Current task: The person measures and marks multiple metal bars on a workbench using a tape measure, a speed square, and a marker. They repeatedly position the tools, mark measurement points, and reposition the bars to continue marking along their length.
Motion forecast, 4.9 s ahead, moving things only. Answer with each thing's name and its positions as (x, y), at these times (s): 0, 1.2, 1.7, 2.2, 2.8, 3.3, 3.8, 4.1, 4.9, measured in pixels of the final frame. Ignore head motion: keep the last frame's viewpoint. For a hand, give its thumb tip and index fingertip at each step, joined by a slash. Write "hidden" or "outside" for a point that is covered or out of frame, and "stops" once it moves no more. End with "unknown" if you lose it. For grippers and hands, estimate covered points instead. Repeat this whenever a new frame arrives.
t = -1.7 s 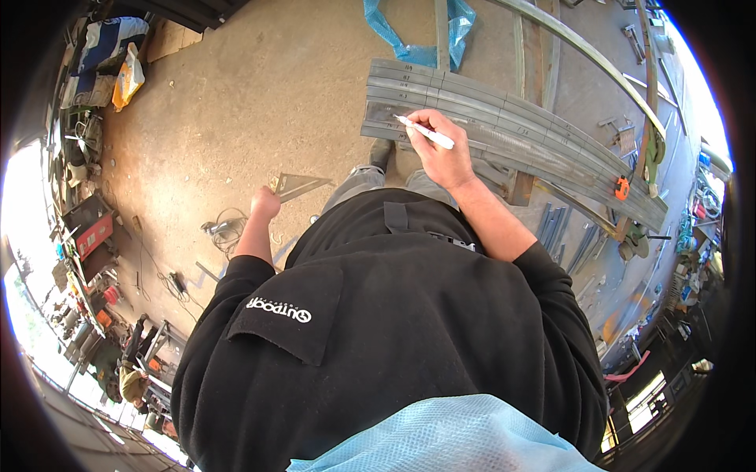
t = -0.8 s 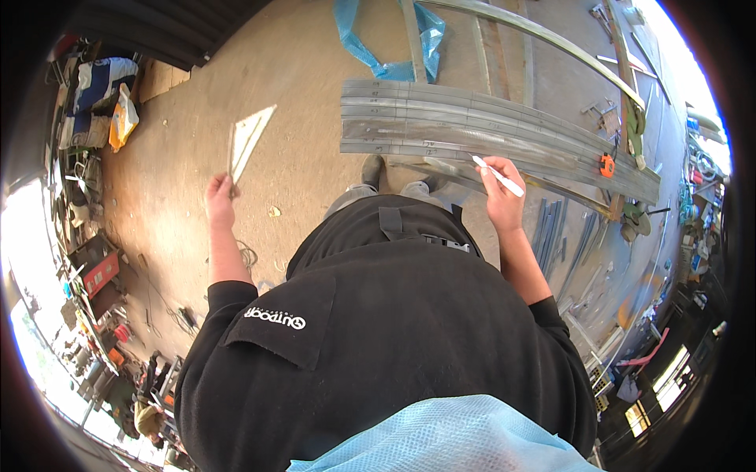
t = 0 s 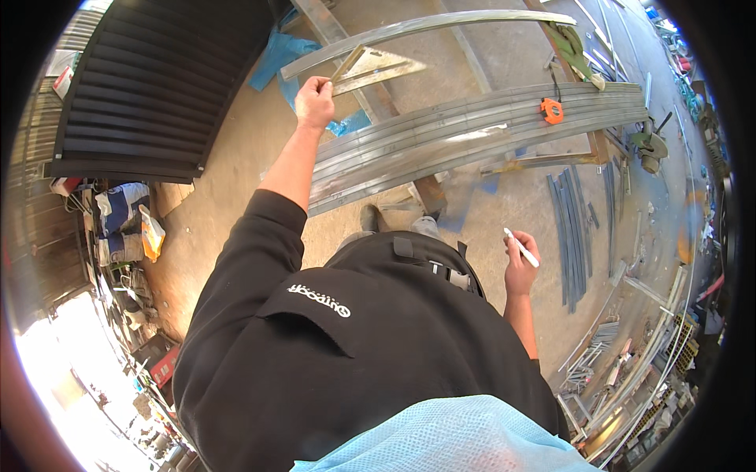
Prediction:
white marker pen: (522, 248) (571, 136) (556, 109) (430, 195) (431, 153) (435, 154) (480, 141) (537, 128) (527, 125)
triangular metal speed square: (371, 67) (368, 83) stops
orange tape measure: (552, 111) (552, 111) (546, 107) (420, 205) (415, 163) (418, 163) (461, 150) (521, 136) (524, 130)
left hand: (329, 83)/(330, 83) (306, 97)/(294, 90) (387, 215)/(382, 203) (406, 210)/(406, 207) (282, 212)/(283, 217) (286, 207)/(284, 211) (282, 209)/(280, 213) (272, 213)/(269, 216) (256, 220)/(253, 222)
right hand: (511, 238)/(511, 235) (548, 136)/(566, 118) (532, 114)/(540, 101) (413, 230)/(413, 194) (412, 174)/(424, 149) (417, 174)/(430, 149) (457, 160)/(469, 137) (514, 143)/(529, 124) (516, 143)/(523, 121)

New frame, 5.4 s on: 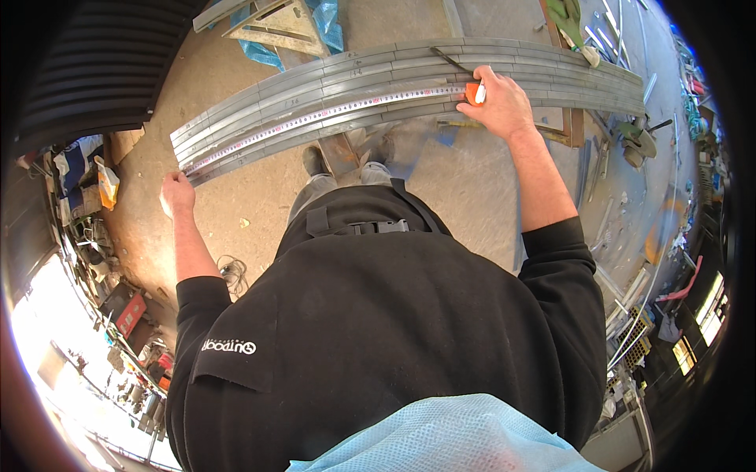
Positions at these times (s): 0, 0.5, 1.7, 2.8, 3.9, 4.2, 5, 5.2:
white marker pen: (481, 91) (479, 90) (490, 90) (337, 157) (527, 87) (495, 96) (483, 85) (483, 86)
orange tape measure: (474, 92) (471, 94) (479, 94) (326, 166) (503, 79) stops
left hand: (180, 173)/(178, 175) (195, 165)/(177, 177) (203, 162)/(185, 156) (272, 181)/(272, 171) (272, 137)/(267, 118) (269, 138)/(265, 118) (281, 175)/(269, 150) (282, 176)/(269, 150)
right hand: (462, 106)/(478, 79) (461, 107)/(476, 79) (469, 107)/(482, 76) (319, 186)/(320, 144) (502, 80)/(519, 67) (497, 82)/(471, 83) (457, 85)/(457, 81) (456, 86)/(456, 82)

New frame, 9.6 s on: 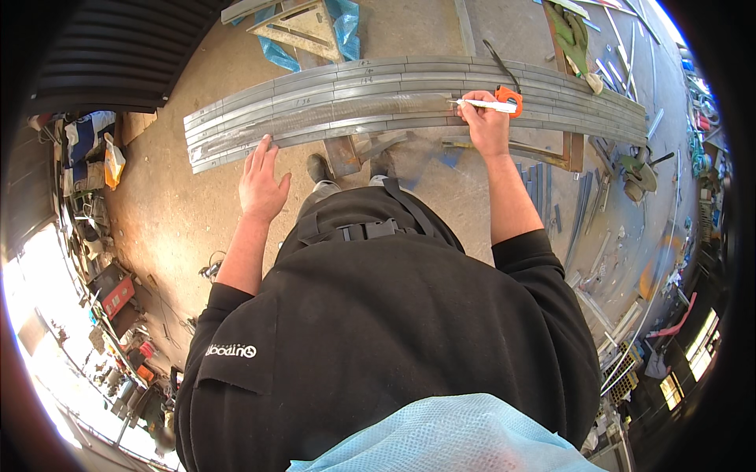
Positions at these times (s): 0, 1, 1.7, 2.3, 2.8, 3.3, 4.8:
white marker pen: (487, 105) (487, 106) (485, 106) (499, 139) (490, 141) (464, 106) (435, 76)
short shiny flat metal bar: (314, 116) (314, 116) (314, 116) (314, 116) (315, 114) (318, 113) (279, 181)
right hand: (462, 102)/(463, 99) (462, 103)/(462, 101) (460, 103)/(461, 101) (476, 131)/(476, 125) (469, 138)/(477, 119) (452, 117)/(454, 85) (407, 89)/(402, 74)

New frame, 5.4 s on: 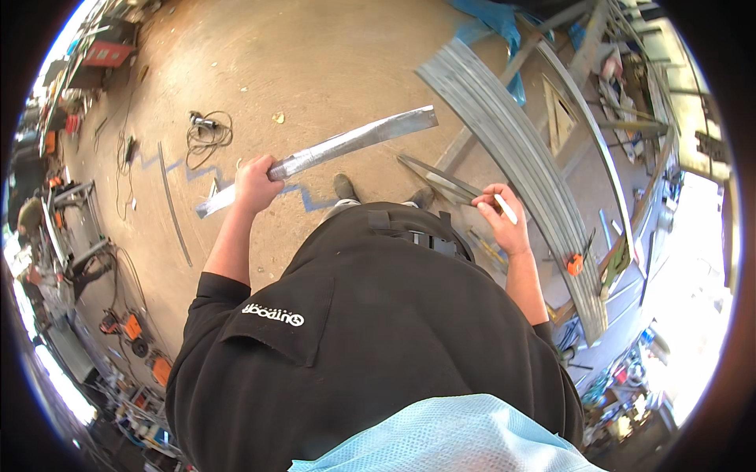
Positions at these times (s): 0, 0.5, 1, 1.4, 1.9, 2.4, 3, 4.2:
white marker pen: (504, 208) (443, 153) (393, 105) (403, 45) (447, 53) outside outside hidden
short shiny flat metal bar: (310, 158) (262, 174) (264, 185) (272, 117) (243, 139) (227, 49) (170, 36) (104, 62)
left hand: (278, 179)/(275, 168) (238, 204)/(230, 199) (251, 212)/(246, 210) (255, 147)/(250, 143) (248, 147)/(244, 145) (237, 72)/(237, 69) (177, 44)/(183, 44) (110, 64)/(114, 60)
right hand: (480, 205)/(484, 192) (415, 158)/(417, 147) (370, 117)/(371, 102) (371, 53)/(376, 38) (420, 50)/(423, 46) outside outside outside

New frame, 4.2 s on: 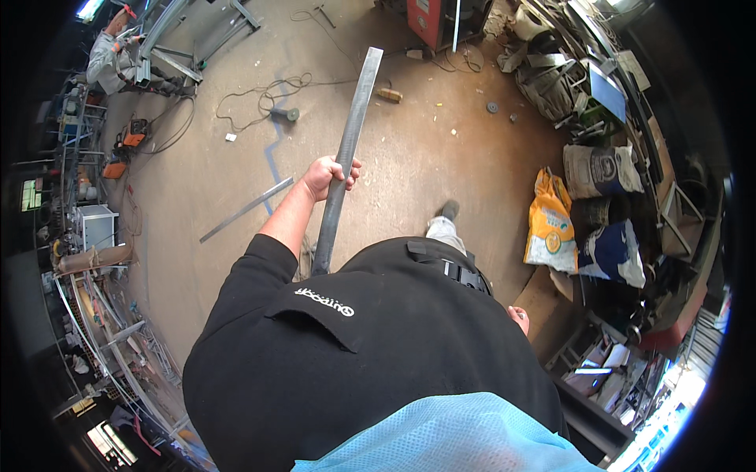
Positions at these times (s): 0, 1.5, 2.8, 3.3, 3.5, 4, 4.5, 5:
short shiny flat metal bar: (344, 162) outside outside outside outside hidden hidden hidden
left hand: (341, 178)/(356, 167) outside (345, 110)/(337, 118) (342, 197)/(340, 203) (344, 247)/(346, 254) (358, 357)/(367, 357) (422, 311)/(435, 307) (317, 439)/(324, 438)
right hand: (509, 304)/(510, 307) (520, 227)/(519, 232) (538, 183)/(538, 185) (501, 90)/(504, 92) (441, 76)/(444, 76) (293, 150)/(296, 147) (220, 278)/(217, 276) (233, 312)/(233, 310)

